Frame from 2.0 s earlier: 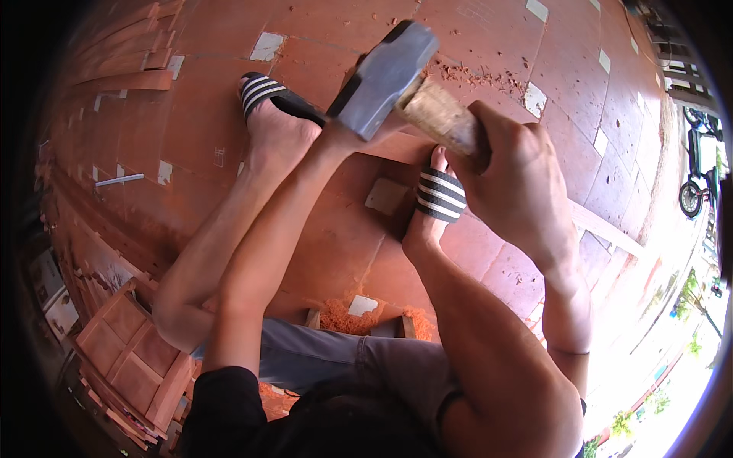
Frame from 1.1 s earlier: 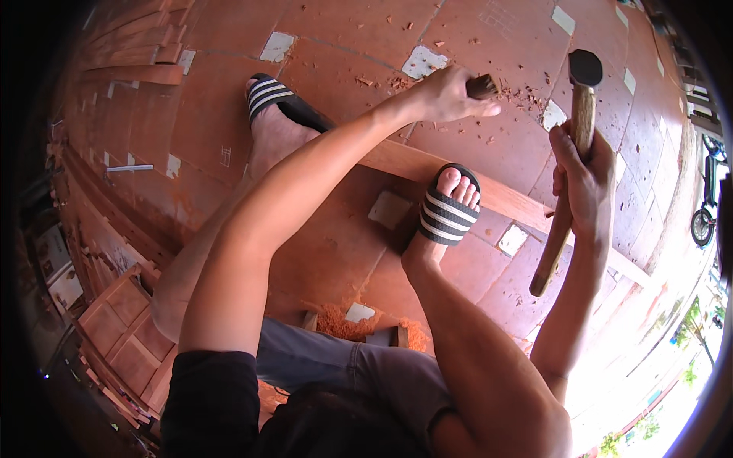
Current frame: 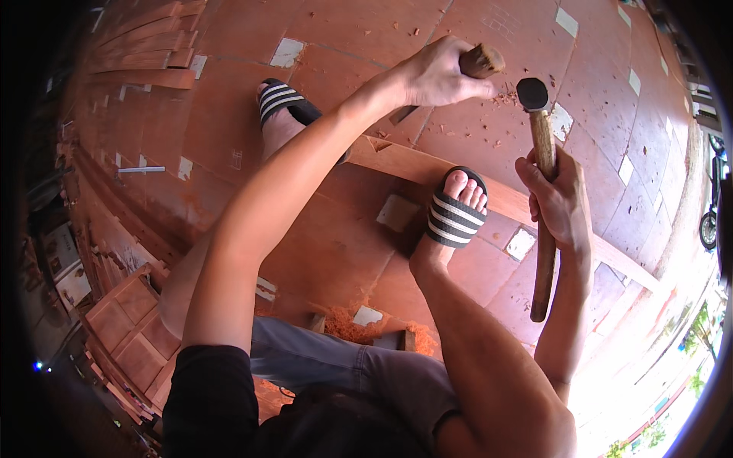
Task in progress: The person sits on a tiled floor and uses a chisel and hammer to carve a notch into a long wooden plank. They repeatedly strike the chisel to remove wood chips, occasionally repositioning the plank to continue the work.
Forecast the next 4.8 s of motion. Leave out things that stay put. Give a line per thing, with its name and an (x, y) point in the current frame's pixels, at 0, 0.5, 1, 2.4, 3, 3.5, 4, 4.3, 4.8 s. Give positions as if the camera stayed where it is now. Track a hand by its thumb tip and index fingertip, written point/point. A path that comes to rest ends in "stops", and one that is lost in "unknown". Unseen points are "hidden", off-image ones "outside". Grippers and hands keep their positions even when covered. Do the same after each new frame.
steel hammer with wooden handle: (541, 132) (493, 133) (459, 131) (389, 131) (412, 130) (379, 147) (450, 121) (495, 118) (458, 132)
chisel with wooden handle: (472, 65) (399, 89) (372, 107) hidden (343, 111) (359, 99) (376, 88) (387, 81) (362, 105)
left hand: (499, 91)/(469, 88) (434, 118)/(419, 112) (410, 129)/(400, 124) (393, 148)/(390, 126) (396, 135)/(396, 122) (396, 170)/(401, 139) (468, 107)/(470, 89) (425, 103)/(428, 96) (395, 130)/(394, 124)
right hand: (522, 160)/(533, 169) (478, 184)/(504, 181) (458, 193)/(487, 183) (422, 183)/(443, 167) (445, 169)/(466, 162) (434, 178)/(436, 150) (475, 166)/(496, 161) (492, 167)/(521, 161) (464, 181)/(495, 175)

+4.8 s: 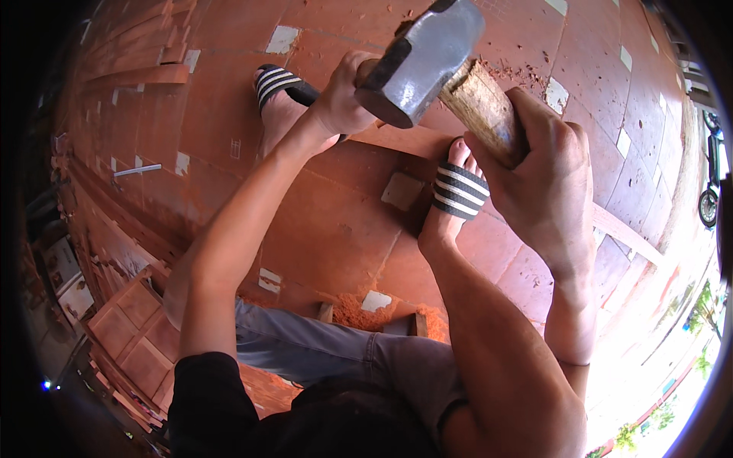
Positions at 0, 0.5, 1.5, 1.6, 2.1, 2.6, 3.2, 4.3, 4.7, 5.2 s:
steel hammer with wooden handle: (465, 89) (376, 108) (493, 79) (533, 91) (580, 83) (570, 89) (537, 95) (557, 220) (593, 258) (581, 253)
chisel with wooden handle: (366, 76) hidden hidden (462, 47) (486, 64) (487, 67) (481, 53) (412, 86) (397, 128) (290, 99)
long reddish wooden plank: (428, 143) (428, 143) (428, 143) (428, 143) (428, 143) (428, 143) (428, 143) (428, 143) (525, 178) (452, 141)
left hand: (401, 98)/(398, 93) (383, 140)/(387, 94) (470, 67)/(472, 50) (487, 73)/(484, 63) (500, 85)/(473, 79) (496, 91)/(468, 83) (493, 74)/(466, 70) (411, 105)/(410, 80) (390, 148)/(398, 119) (288, 116)/(293, 88)
right hand: (475, 137)/(505, 129) (437, 139)/(433, 115) (489, 123)/(510, 116) (515, 125)/(534, 125) (548, 105)/(561, 121) (544, 106)/(554, 123) (516, 117)/(528, 128) (536, 248)/(546, 248) (562, 269)/(564, 282) (549, 262)/(552, 276)

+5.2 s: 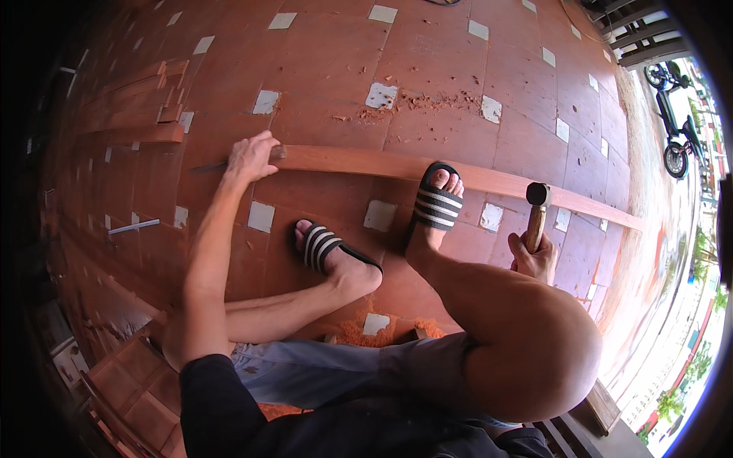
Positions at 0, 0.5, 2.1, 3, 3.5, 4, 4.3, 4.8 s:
steel hammer with wooden handle: (537, 218) (523, 213) (471, 150) (361, 96) (366, 94) (364, 126) (372, 127) (401, 107)
chisel with wooden handle: (274, 153) (224, 154) (348, 106) (346, 130) (344, 135) hidden hidden hidden
long reddish wooden plank: (410, 168) (387, 168) stops
left hand: (273, 169)/(275, 144) (227, 164)/(225, 145) (375, 109)/(359, 123) (372, 137)/(370, 129) (376, 137)/(366, 138) (366, 142)/(364, 132) (371, 145)/(369, 125) (389, 123)/(382, 115)
right hand: (513, 235)/(520, 246) (500, 231)/(509, 242) (459, 177)/(478, 178) (402, 119)/(409, 105) (406, 125)/(406, 109) (403, 142)/(400, 120) (416, 138)/(409, 125) (426, 134)/(440, 124)

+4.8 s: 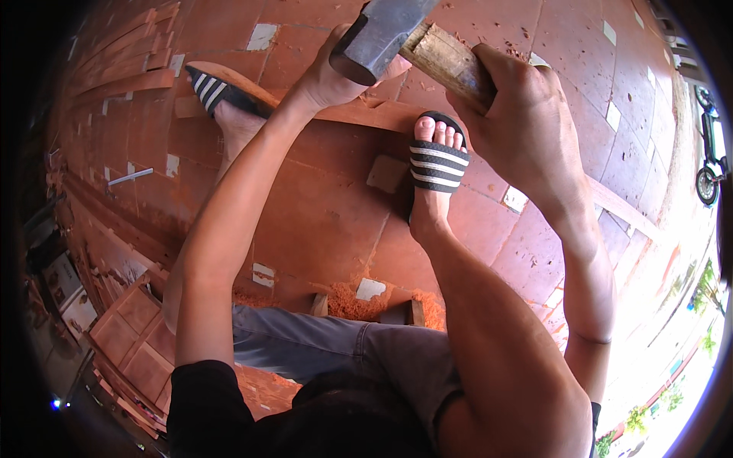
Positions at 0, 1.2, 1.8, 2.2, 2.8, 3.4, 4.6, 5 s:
steel hammer with wooden handle: (426, 48) (385, 73) (452, 60) (506, 55) (527, 45) (446, 70) (469, 57) (411, 81)
chisel with wooden handle: hidden hidden hidden (428, 42) (427, 56) hidden (350, 64) hidden
left hand: (408, 67)/(400, 55) (381, 89)/(385, 62) (428, 73)/(432, 32) (463, 64)/(454, 45) (451, 78)/(438, 66) (441, 101)/(432, 72) (389, 76)/(371, 79) (422, 112)/(407, 54)
right hand: (458, 91)/(480, 81) (440, 105)/(439, 87) (463, 101)/(485, 89) (493, 94)/(512, 81) (500, 81)/(514, 62) (470, 102)/(479, 91) (475, 91)/(492, 63) (457, 102)/(462, 93)

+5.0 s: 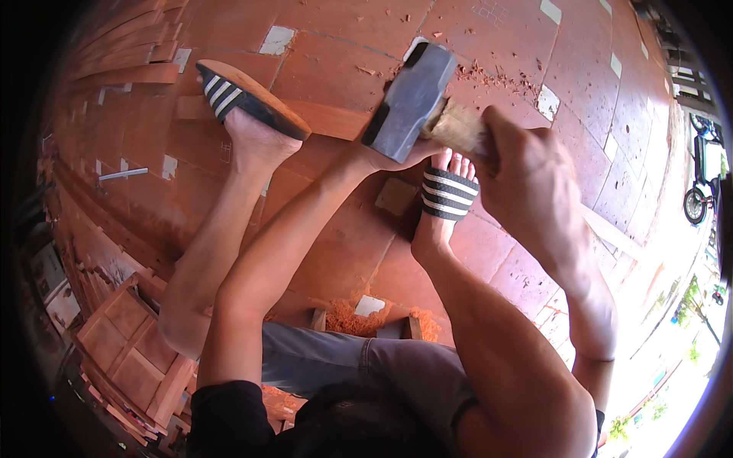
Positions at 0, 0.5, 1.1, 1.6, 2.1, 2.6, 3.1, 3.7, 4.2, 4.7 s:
steel hammer with wooden handle: (447, 121) (473, 112) (458, 106) (490, 118) (492, 116) (444, 86) (414, 114) (412, 109) (422, 115) (471, 89)
left hand: (442, 145)/(433, 83) (442, 120)/(439, 92) (450, 100)/(441, 64) (435, 84)/(432, 81) (428, 74)/(424, 80) (425, 111)/(425, 82) (415, 126)/(408, 90) (401, 131)/(396, 79) (405, 136)/(406, 87) (440, 101)/(437, 87)
right hand: (488, 148)/(496, 141) (499, 150)/(514, 143) (483, 146)/(501, 137) (493, 160)/(514, 128) (495, 157)/(518, 117) (477, 129)/(489, 110) (473, 144)/(471, 123) (483, 142)/(488, 125) (483, 151)/(476, 128) (488, 139)/(507, 130)

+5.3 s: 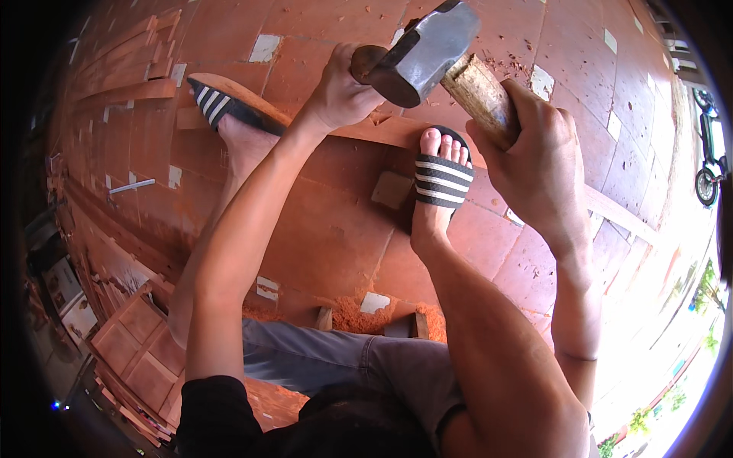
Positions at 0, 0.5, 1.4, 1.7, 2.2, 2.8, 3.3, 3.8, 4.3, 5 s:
steel hammer with wooden handle: (464, 78) (394, 85) (375, 76) (392, 83) (422, 61) (399, 85) (405, 87) (419, 55) (404, 93) (510, 76)
chisel with wooden handle: (366, 65) (359, 78) (346, 99) hidden hidden hidden hidden (382, 93) (402, 78) (430, 59)
left hand: (400, 82)/(390, 82) (392, 100)/(394, 76) (386, 113)/(384, 73) (387, 96)/(384, 68) (403, 93)/(403, 80) (393, 108)/(395, 66) (399, 86)/(402, 63) (406, 108)/(408, 85) (404, 107)/(405, 76) (467, 84)/(460, 61)
right hand: (475, 125)/(498, 112) (456, 119)/(450, 96) (443, 125)/(451, 96) (456, 120)/(452, 101) (466, 107)/(484, 94) (449, 121)/(455, 109) (454, 125)/(457, 106) (456, 104)/(465, 83) (458, 124)/(457, 108) (503, 118)/(519, 101)

